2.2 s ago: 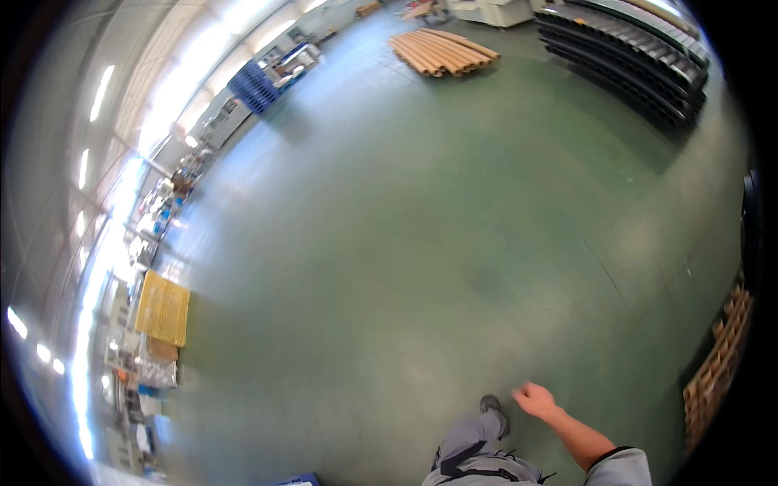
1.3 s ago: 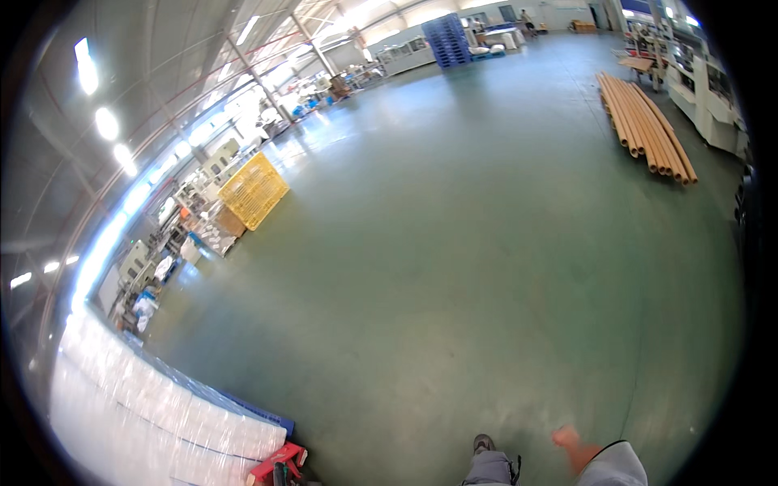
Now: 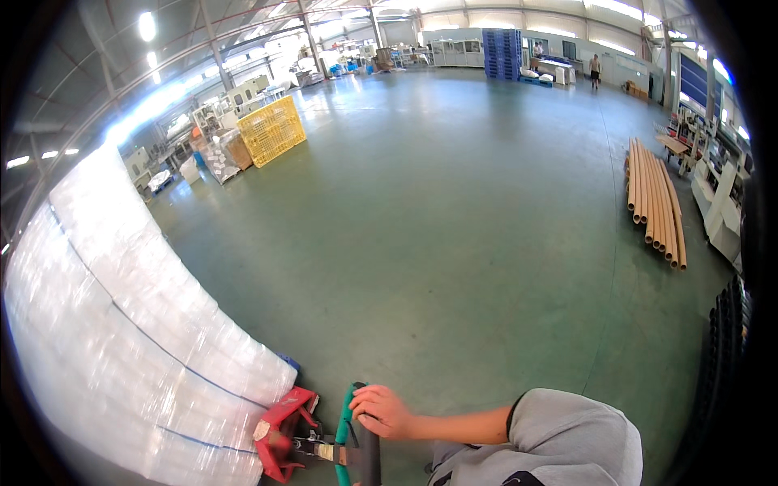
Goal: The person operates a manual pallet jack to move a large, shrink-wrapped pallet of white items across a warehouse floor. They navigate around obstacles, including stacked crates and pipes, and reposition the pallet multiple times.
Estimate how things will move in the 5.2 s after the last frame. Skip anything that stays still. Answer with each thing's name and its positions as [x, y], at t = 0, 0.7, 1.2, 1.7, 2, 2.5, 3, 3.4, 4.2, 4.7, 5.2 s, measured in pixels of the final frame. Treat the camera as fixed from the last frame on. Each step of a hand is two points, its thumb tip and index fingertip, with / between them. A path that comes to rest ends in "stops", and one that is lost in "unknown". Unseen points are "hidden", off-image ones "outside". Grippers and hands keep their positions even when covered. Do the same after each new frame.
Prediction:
red pallet jack with green and black handle: [310, 443] [337, 379] hidden hidden hidden [368, 247] [341, 244] [328, 238] [304, 229] [276, 225] [262, 220]
shrink-wrapped pallet of white goods: [128, 334] [186, 305] [276, 247] [282, 186] [286, 183] [254, 194] [229, 209] [215, 216] [204, 222] [196, 216] [198, 214]
left hand: outside outside [418, 379]/[426, 391] [397, 285]/[402, 300] [376, 259]/[380, 274] [390, 241]/[396, 255] [380, 219]/[388, 230] [340, 206]/[349, 216] [309, 190]/[318, 197] [280, 193]/[288, 198] [278, 187]/[286, 190]
right hand: [361, 419]/[359, 417] [440, 367]/[441, 371] [485, 290]/[486, 300] [524, 257]/[525, 263] [475, 224]/[476, 230] [454, 209]/[455, 212] [396, 206]/[398, 209] [381, 193]/[381, 194] [321, 196]/[323, 198] [304, 208]/[307, 209] [267, 199]/[269, 199]

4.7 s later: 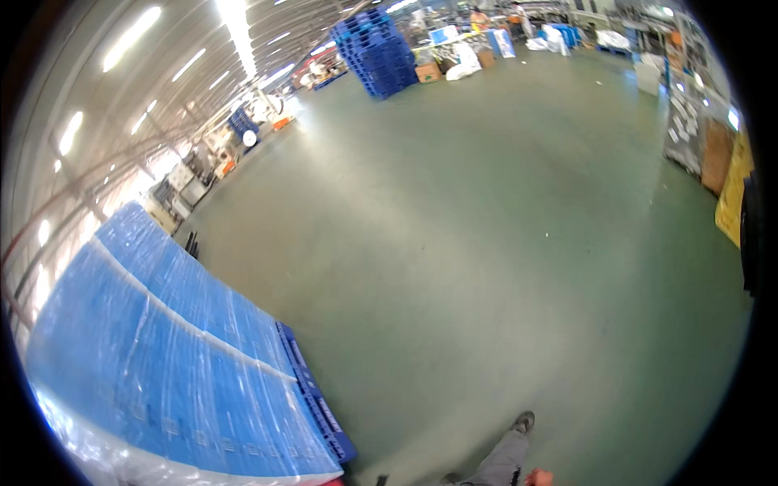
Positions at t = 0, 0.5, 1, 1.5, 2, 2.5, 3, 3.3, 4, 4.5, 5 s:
red pallet jack with green and black handle: [333, 482] [349, 458] [342, 437] [335, 408] [325, 367] [362, 399] [396, 479] outside outside outside outside
shrink-wrapped pallet of white goods: [164, 371] [171, 371] [173, 346] [171, 302] [167, 328] [166, 358] [198, 467] outside outside outside [132, 423]
left hand: outside outside [306, 482]/outside [345, 383]/[354, 407] [358, 331]/[367, 355] [347, 329]/[349, 346] [325, 411]/[319, 423] outside outside outside outside
right hand: [528, 478]/[531, 478] [590, 353]/[591, 357] [447, 328]/[453, 334] [451, 310]/[458, 314] [394, 301]/[399, 303] [306, 352]/[303, 356] [230, 379]/[239, 388] [187, 434]/[194, 442] [186, 420]/[200, 432] [211, 451]/[231, 459] [219, 478]/[231, 477]

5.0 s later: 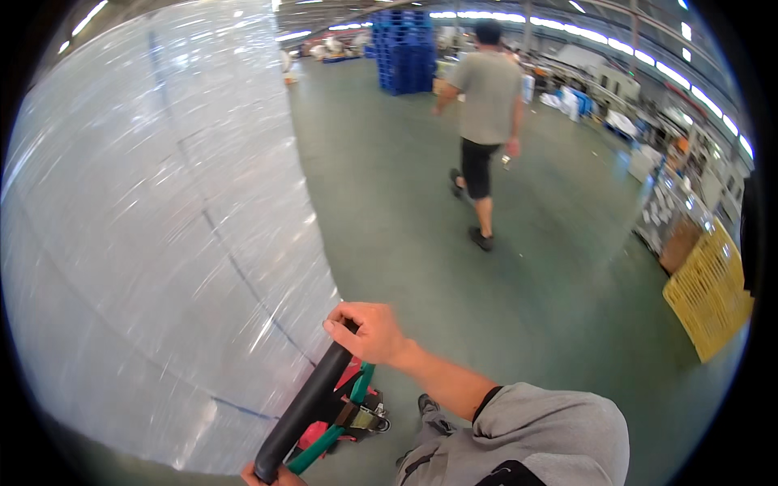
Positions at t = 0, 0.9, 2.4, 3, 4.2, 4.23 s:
red pallet jack with green and black handle: [340, 407] [331, 368] [372, 396] [362, 406] [372, 378] [373, 379]
shrink-wrapped pallet of white goods: [158, 243] [204, 254] [237, 207] [238, 215] [269, 250] [269, 252]
left hand: [276, 461]/[262, 468] [260, 481]/[264, 485] [216, 445]/[220, 451] [218, 412]/[221, 421] [233, 424]/[237, 432] [234, 423]/[238, 433]
right hand: [339, 329]/[343, 330] [426, 352]/[406, 350] [415, 451]/[409, 429] [401, 450]/[410, 439] [424, 424]/[426, 418] [426, 425]/[427, 418]

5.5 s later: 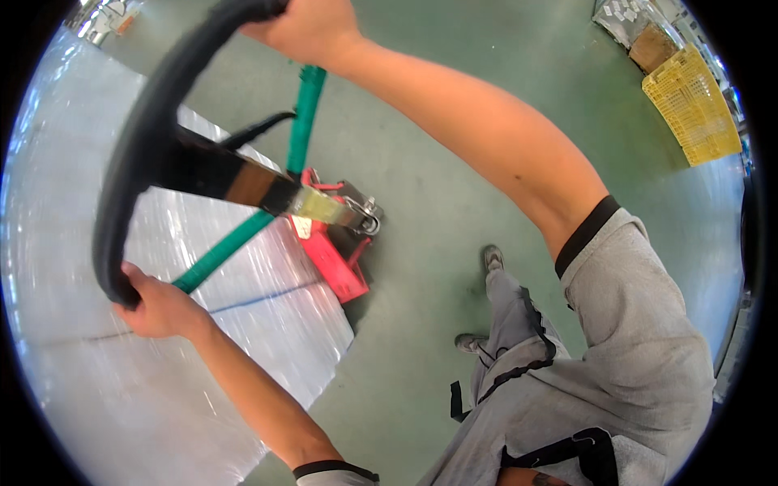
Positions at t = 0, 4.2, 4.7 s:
red pallet jack with green and black handle: [322, 219] [369, 271] [372, 254]
shrink-wrapped pallet of white goods: [158, 279] [291, 356] [282, 353]
left hand: [126, 261]/[130, 270] [201, 246]/[182, 288] [221, 213]/[206, 240]

